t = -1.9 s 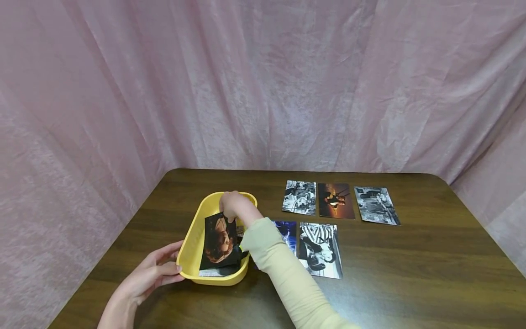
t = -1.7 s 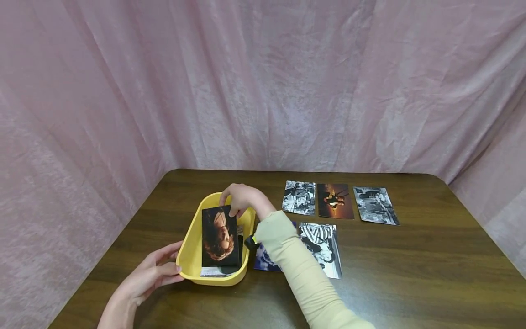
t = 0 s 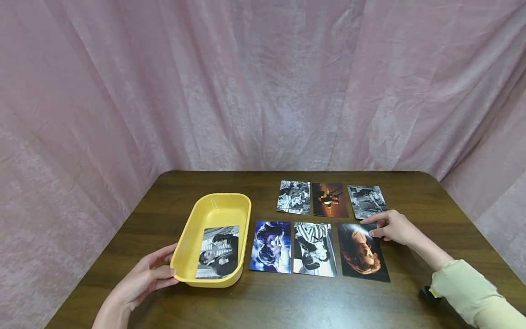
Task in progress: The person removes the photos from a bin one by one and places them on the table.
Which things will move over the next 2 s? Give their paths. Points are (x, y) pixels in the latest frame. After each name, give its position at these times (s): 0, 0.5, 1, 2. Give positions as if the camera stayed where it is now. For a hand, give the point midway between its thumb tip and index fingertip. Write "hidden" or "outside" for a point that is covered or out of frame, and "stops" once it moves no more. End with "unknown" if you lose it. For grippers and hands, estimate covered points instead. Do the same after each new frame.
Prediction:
right hand: (362, 228) (362, 230) (353, 218) unknown

